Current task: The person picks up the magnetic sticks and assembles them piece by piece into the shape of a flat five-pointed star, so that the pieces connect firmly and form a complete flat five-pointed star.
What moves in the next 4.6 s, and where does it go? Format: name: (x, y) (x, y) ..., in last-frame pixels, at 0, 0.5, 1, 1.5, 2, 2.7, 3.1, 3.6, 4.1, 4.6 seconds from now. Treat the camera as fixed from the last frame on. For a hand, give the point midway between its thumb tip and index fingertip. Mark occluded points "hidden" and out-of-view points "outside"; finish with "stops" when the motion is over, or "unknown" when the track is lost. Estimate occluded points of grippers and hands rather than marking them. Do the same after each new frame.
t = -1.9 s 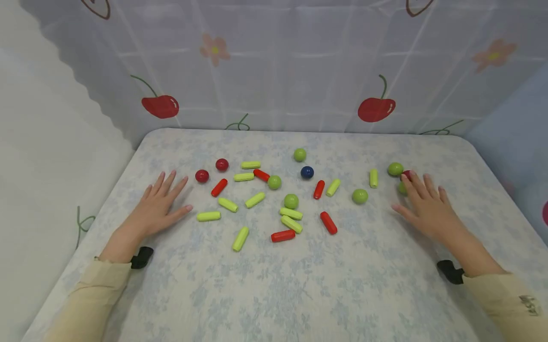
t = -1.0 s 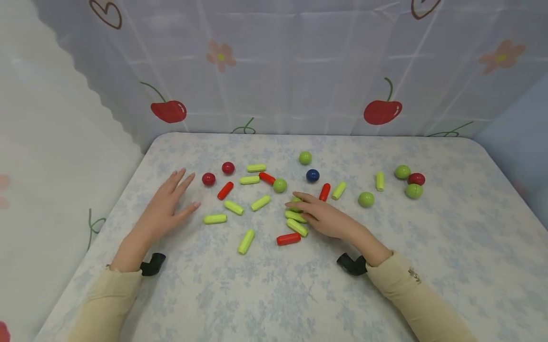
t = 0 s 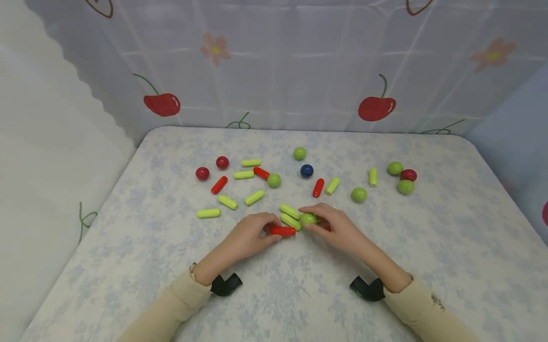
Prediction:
green magnetic ball: (308, 221) (306, 240) (308, 245) (312, 246) (312, 245) (312, 245) (311, 247) (315, 260) (322, 255) (327, 258)
red magnetic stick: (283, 231) (285, 235) (290, 238) (293, 236) (293, 236) (294, 234) (294, 233) (300, 240) (308, 233) (318, 240)
green magnetic ball: (274, 181) (274, 181) (274, 181) (274, 181) (274, 181) (270, 191) (278, 218) (288, 226) (298, 218) (309, 217)
left hand: (283, 235) (285, 236) (289, 234) (272, 186) (280, 183) (276, 193) (283, 218) (293, 226) (289, 214) (289, 224)
right hand: (304, 219) (302, 240) (297, 246) (299, 245) (299, 245) (299, 244) (300, 243) (295, 239) (302, 225) (309, 218)

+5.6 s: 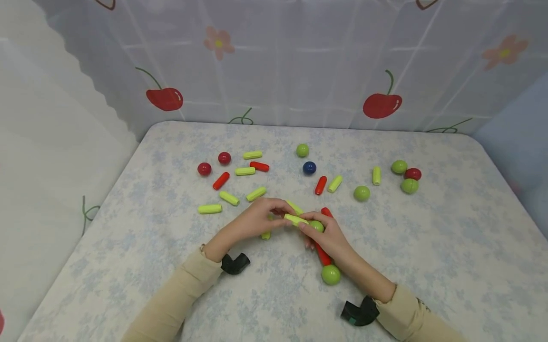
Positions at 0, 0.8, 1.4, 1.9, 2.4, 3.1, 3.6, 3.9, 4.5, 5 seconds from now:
red magnetic stick: (221, 181) (220, 179) (274, 204) (278, 210) (276, 214) (253, 194) (255, 204) stops
red magnetic ball: (205, 169) (205, 169) (205, 169) (205, 169) (205, 169) (205, 169) (205, 169) (205, 169) (213, 177) (279, 207)
left hand: (296, 221) (224, 179) (276, 206) (282, 213) (283, 217) (262, 197) (261, 203) (223, 167) (224, 179) (287, 209)

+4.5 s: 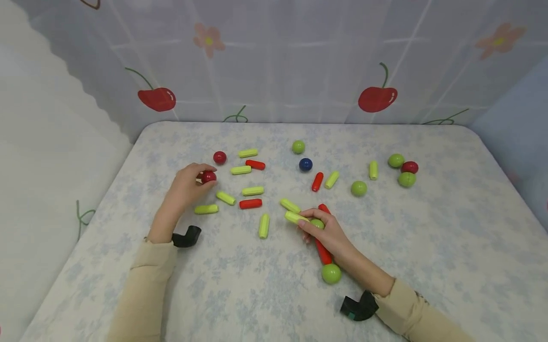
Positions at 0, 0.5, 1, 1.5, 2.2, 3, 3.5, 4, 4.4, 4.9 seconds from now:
green magnetic ball: (331, 274) (331, 274) (329, 285) (315, 292) (304, 288) (299, 308) (295, 311) (294, 308) (295, 308) (286, 292)
red magnetic stick: (324, 252) (324, 252) (324, 261) (316, 266) (311, 265) (310, 284) (308, 288) (308, 286) (309, 286) (303, 275)
green magnetic ball: (317, 226) (317, 226) (317, 236) (316, 243) (316, 243) (320, 263) (321, 269) (321, 266) (321, 266) (320, 261)
yellow-green magnetic stick: (296, 219) (297, 219) (299, 223) (301, 223) (305, 222) (313, 245) (315, 249) (315, 246) (316, 245) (317, 239)
red magnetic ball: (208, 177) (275, 206) (281, 213) (290, 210) (296, 205) (304, 219) (309, 221) (309, 220) (310, 220) (317, 215)
yellow-green magnetic stick: (264, 225) (264, 225) (264, 225) (264, 225) (274, 219) (284, 221) (288, 222) (288, 220) (290, 220) (296, 209)
red magnetic ball: (219, 158) (219, 158) (219, 158) (219, 158) (219, 158) (219, 158) (219, 158) (219, 158) (221, 160) (252, 198)
left hand: (220, 178) (284, 207) (288, 215) (277, 207) (283, 220) (293, 224) (268, 207) (224, 161) (226, 161) (260, 200)

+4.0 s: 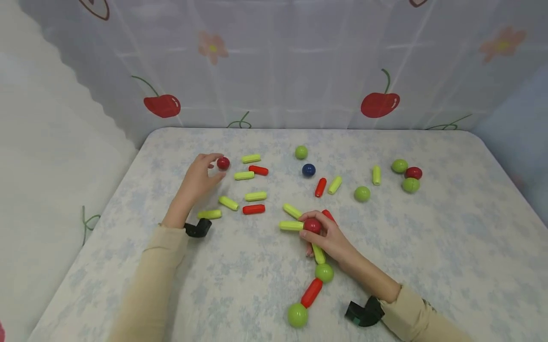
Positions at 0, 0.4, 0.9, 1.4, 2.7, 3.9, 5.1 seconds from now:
green magnetic ball: (297, 315) (298, 315) (289, 299) (288, 298) (285, 289) (277, 262) (268, 266)
red magnetic stick: (312, 293) (312, 292) (306, 282) (305, 282) (305, 277) (300, 263) (289, 276)
green magnetic ball: (325, 273) (324, 272) (323, 267) (323, 267) (324, 266) (322, 265) (310, 286)
yellow-green magnetic stick: (319, 252) (319, 251) (320, 245) (322, 245) (324, 244) (323, 244) (320, 263)
red magnetic stick: (253, 209) (253, 209) (253, 209) (253, 209) (253, 209) (254, 208) (279, 216)
red magnetic ball: (313, 226) (313, 225) (320, 221) (322, 221) (325, 221) (326, 220) (326, 243)
yellow-green magnetic stick: (291, 226) (292, 226) (299, 215) (302, 216) (305, 215) (305, 214) (310, 227)
red magnetic ball: (223, 163) (224, 166) (255, 204) (278, 214) (285, 209) (286, 207) (297, 212)
left hand: (227, 167) (230, 167) (263, 206) (286, 216) (289, 291) (260, 210) (283, 220)
right hand: (301, 227) (303, 225) (310, 217) (311, 218) (313, 217) (313, 215) (309, 215)

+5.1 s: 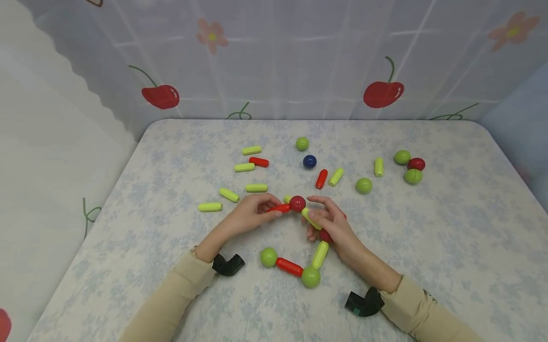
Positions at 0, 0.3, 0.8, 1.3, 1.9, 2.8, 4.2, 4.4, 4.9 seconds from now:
green magnetic ball: (269, 257) (264, 258) (265, 251) (265, 251) (267, 250) stops
green magnetic ball: (311, 277) (301, 289) (298, 285) stops
yellow-green magnetic stick: (320, 255) (315, 269) (314, 267) (314, 267) (315, 270) stops
red magnetic stick: (279, 208) (285, 214) (288, 211) (289, 211) (295, 210) (298, 214) (301, 212) stops
red magnetic ball: (327, 235) (328, 251) (329, 251) (330, 252) (331, 256) (333, 261) stops
yellow-green magnetic stick: (311, 219) (317, 233) (318, 231) (319, 232) (324, 236) (327, 241) stops
red magnetic ball: (297, 203) (304, 214) (308, 211) (309, 212) (316, 213) (320, 216) (323, 216) stops
blue magnetic ball: (310, 161) (310, 161) (310, 161) (307, 167) (270, 203) (277, 211) (280, 209) stops
yellow-green magnetic stick: (257, 188) (257, 188) (257, 188) (257, 188) (257, 188) (257, 188) (267, 220) (269, 225) (270, 225)
left hand: (284, 211) (290, 216) (293, 168) (311, 171) (278, 204) (279, 209) (272, 217) (273, 224) (275, 223)

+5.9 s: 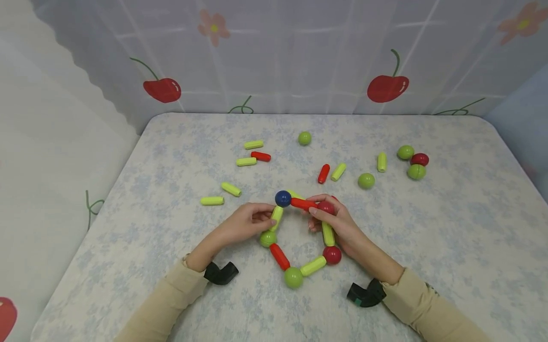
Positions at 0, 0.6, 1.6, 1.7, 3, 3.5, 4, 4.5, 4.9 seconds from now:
green magnetic ball: (268, 238) (259, 233) (257, 234) (257, 234) (259, 227) stops
red magnetic stick: (280, 256) (267, 251) (267, 254) (267, 254) (264, 248) stops
green magnetic ball: (294, 277) (277, 273) (277, 276) (278, 275) (271, 270) stops
yellow-green magnetic stick: (313, 266) (299, 266) (299, 267) (299, 266) (293, 266) stops
red magnetic ball: (332, 255) (320, 258) (320, 258) (320, 258) (315, 261) stops
yellow-green magnetic stick: (328, 234) (320, 236) (319, 236) (318, 236) (314, 240) stops
red magnetic ball: (325, 209) (320, 212) (318, 212) (318, 212) (314, 215) stops
yellow-green magnetic stick: (276, 218) (270, 213) stops
right hand: (310, 205) (305, 209) (305, 210) stops

